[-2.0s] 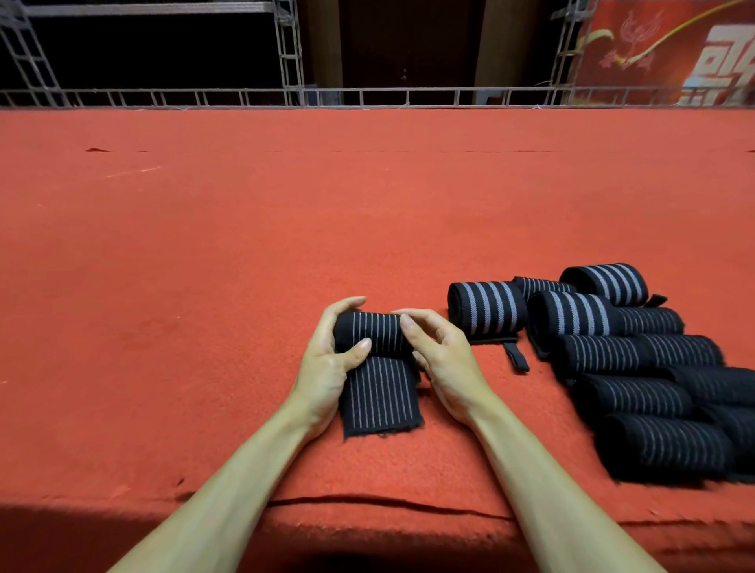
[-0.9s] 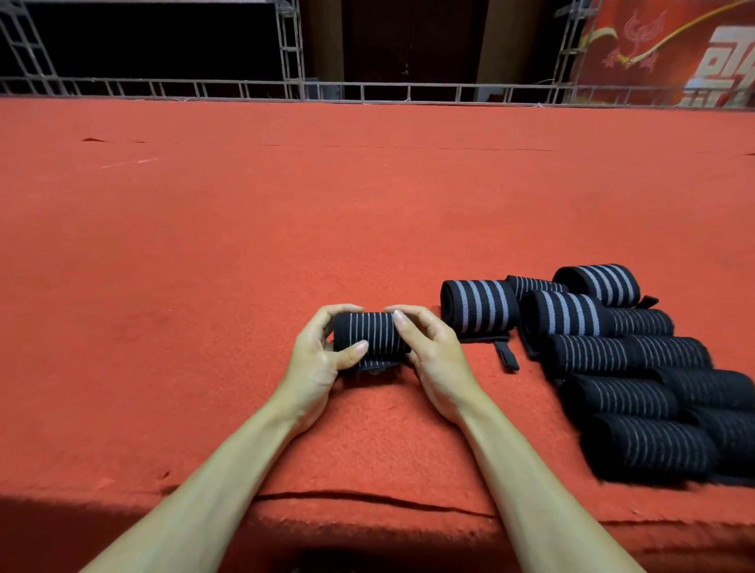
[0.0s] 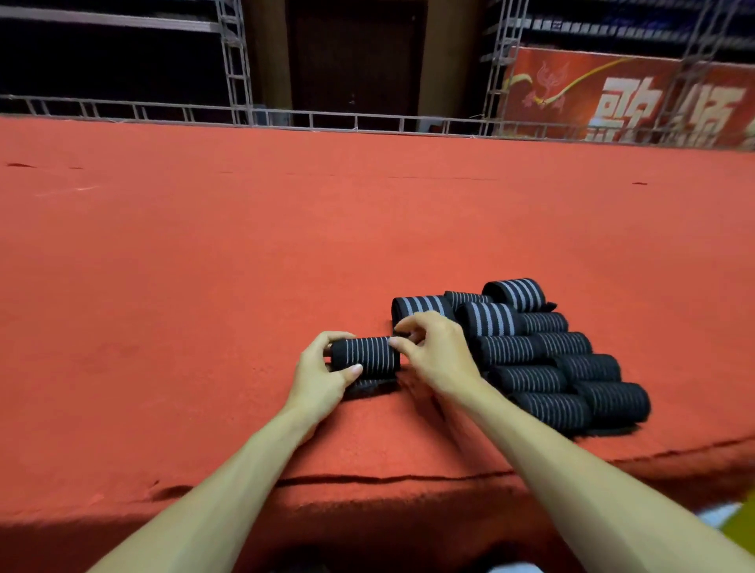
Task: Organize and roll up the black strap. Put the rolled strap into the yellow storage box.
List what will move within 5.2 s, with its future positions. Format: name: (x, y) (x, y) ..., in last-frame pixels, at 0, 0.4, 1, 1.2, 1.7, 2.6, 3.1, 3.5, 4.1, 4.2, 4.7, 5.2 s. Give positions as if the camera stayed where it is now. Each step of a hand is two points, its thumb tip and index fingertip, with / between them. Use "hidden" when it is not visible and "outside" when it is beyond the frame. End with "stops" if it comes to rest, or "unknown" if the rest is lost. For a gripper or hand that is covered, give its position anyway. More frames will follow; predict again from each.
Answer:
black thin-striped rolled strap: (365, 356) (384, 338) (373, 329) (360, 324) (423, 272) outside outside outside outside outside outside outside
black wide-striped rolled strap: (419, 310) (419, 310) (412, 316) (411, 326) (534, 285) outside outside outside stops
left hand: (358, 370)/(357, 339) (380, 355)/(375, 325) (373, 344)/(362, 318) (362, 341)/(346, 318) (427, 296)/(407, 268) outside outside outside outside outside outside outside
right hand: (389, 337)/(395, 330) (420, 305)/(431, 272) (412, 334)/(423, 301) (414, 348)/(423, 299) (521, 308)/(549, 248) outside outside outside outside outside outside outside

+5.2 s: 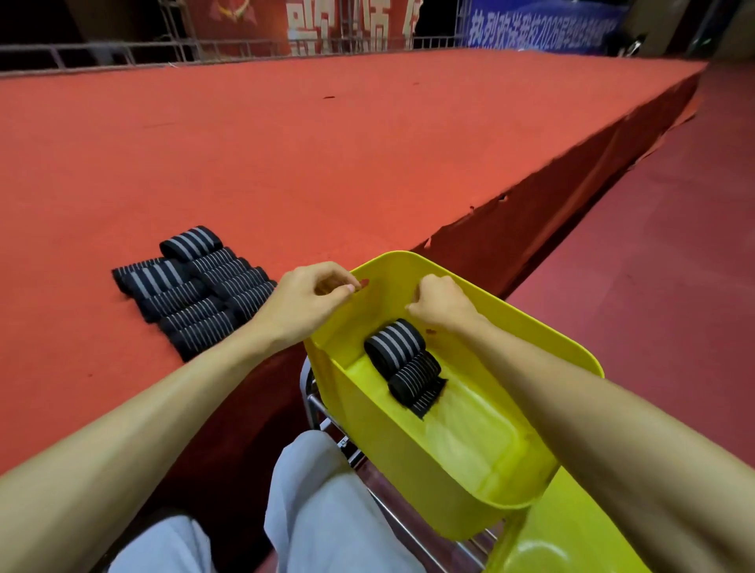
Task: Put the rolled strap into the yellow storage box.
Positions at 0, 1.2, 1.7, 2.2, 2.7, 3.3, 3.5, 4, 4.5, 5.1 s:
black thin-striped rolled strap: (204, 334) (215, 338) (127, 345) (94, 343) (145, 242) (379, 275) (393, 283) (393, 298) (396, 300) (476, 416)
black thin-striped rolled strap: (190, 317) (190, 317) (194, 320) (186, 328) (237, 250) (442, 374) (439, 385) (440, 388) (452, 388) (452, 388)
left hand: (353, 283)/(361, 287) (204, 354)/(189, 326) (126, 354)/(101, 353) (94, 341)/(59, 348) (140, 257)/(95, 260) (388, 291)/(364, 277) (405, 296)/(380, 282) (406, 301)/(382, 295) (408, 302)/(385, 300) (428, 339)/(423, 345)
right hand: (411, 305)/(417, 309) (214, 285)/(212, 284) (201, 323)/(190, 299) (189, 335)/(184, 306) (232, 245)/(251, 223) (447, 376)/(438, 355) (444, 380)/(442, 370) (452, 368)/(451, 355) (423, 311)/(410, 289) (501, 406)/(489, 392)

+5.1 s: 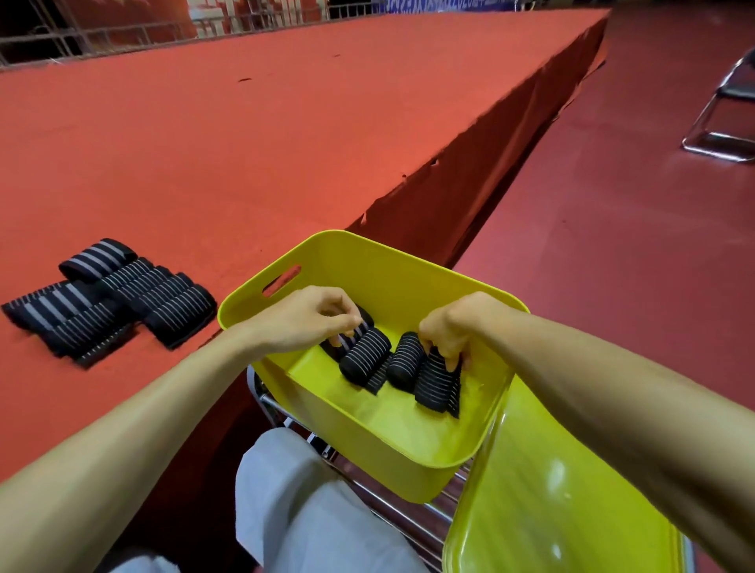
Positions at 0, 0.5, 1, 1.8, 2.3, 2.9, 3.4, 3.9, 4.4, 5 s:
black thin-striped rolled strap: (85, 327) (85, 327) (85, 327) (88, 319) outside outside outside outside (217, 242) (227, 253)
black wide-striped rolled strap: (57, 307) (57, 307) (57, 307) (57, 307) (57, 307) (80, 316) (36, 317) (88, 213) (333, 335) (303, 360)
left hand: (363, 315)/(360, 322) (352, 300)/(351, 304) (162, 278)/(168, 273) (91, 328)/(67, 311) (8, 367)/outside outside outside outside (235, 254)/(205, 238) (239, 266)/(216, 249)
right hand: (451, 366)/(440, 355) (419, 349)/(419, 338) (229, 244)/(243, 246) (96, 282)/(94, 285) (40, 268)/(56, 259) (64, 327)/(70, 290) (41, 340)/(17, 290) (79, 216)/(72, 173) (329, 327)/(334, 321) (299, 360)/(311, 347)

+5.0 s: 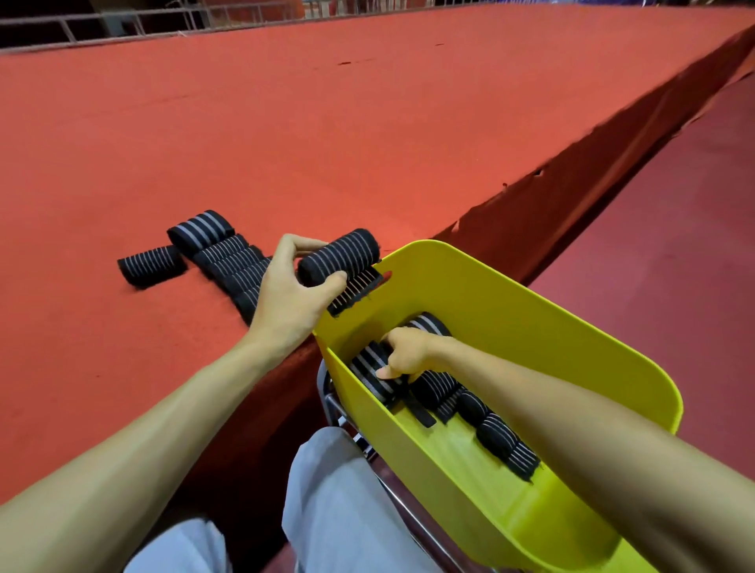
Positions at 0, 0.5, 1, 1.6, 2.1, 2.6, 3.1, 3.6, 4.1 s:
black thin-striped rolled strap: (339, 258) (356, 269) (436, 378) (413, 403) (415, 412) stops
black thin-striped rolled strap: (151, 266) (151, 266) (151, 266) (151, 266) (151, 266) (151, 266) (151, 266) (148, 266) (193, 305)
left hand: (342, 270)/(326, 249) (357, 279)/(341, 258) (412, 336)/(411, 320) (388, 318)/(395, 321) (378, 306)/(387, 303) (180, 285)/(192, 273) (113, 277)/(92, 254) (156, 273)/(139, 268) (202, 314)/(187, 306)
right hand: (374, 371)/(385, 357) (400, 242)/(380, 254) (445, 354)/(433, 337) (412, 403)/(415, 380) (427, 329)/(430, 326) (257, 227)/(257, 222) (183, 250)/(177, 246) (212, 240)/(209, 234) (280, 305)/(267, 283)

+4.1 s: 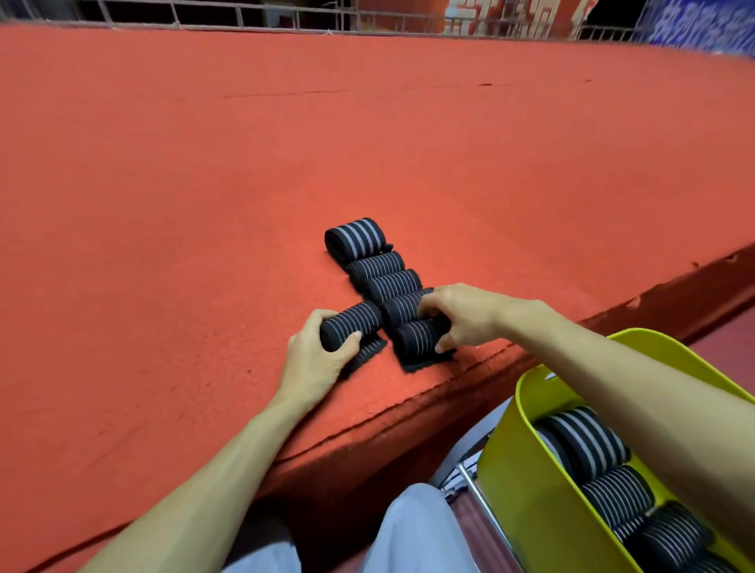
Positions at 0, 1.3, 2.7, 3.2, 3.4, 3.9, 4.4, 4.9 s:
black thin-striped rolled strap: (352, 325) (688, 431) (673, 571) outside outside outside stops
black thin-striped rolled strap: (421, 338) (696, 567) hidden outside stops
left hand: (357, 336)/(344, 323) (693, 465)/(666, 410) (700, 546)/(671, 522) unknown
right hand: (436, 350)/(423, 319) (697, 537)/(689, 509) outside/(678, 541) unknown

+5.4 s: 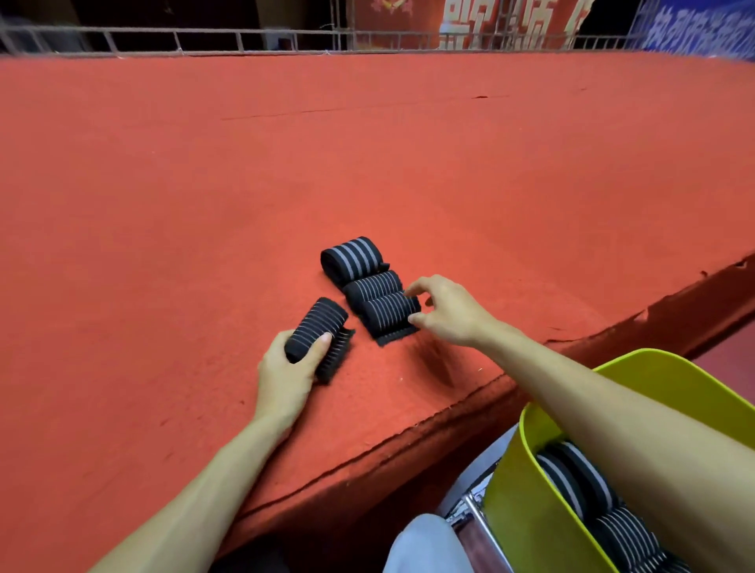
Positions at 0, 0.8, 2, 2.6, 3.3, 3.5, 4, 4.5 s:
black thin-striped rolled strap: (315, 330) (330, 318) outside outside outside outside outside outside
black thin-striped rolled strap: (390, 312) (411, 291) outside outside stops
left hand: (326, 336)/(314, 336) (340, 324)/(326, 324) outside outside outside outside (748, 551)/(738, 546) (480, 360)/(487, 353)
right hand: (412, 316)/(408, 294) (414, 298)/(418, 271) outside outside outside outside outside/(724, 556) (551, 317)/(551, 308)

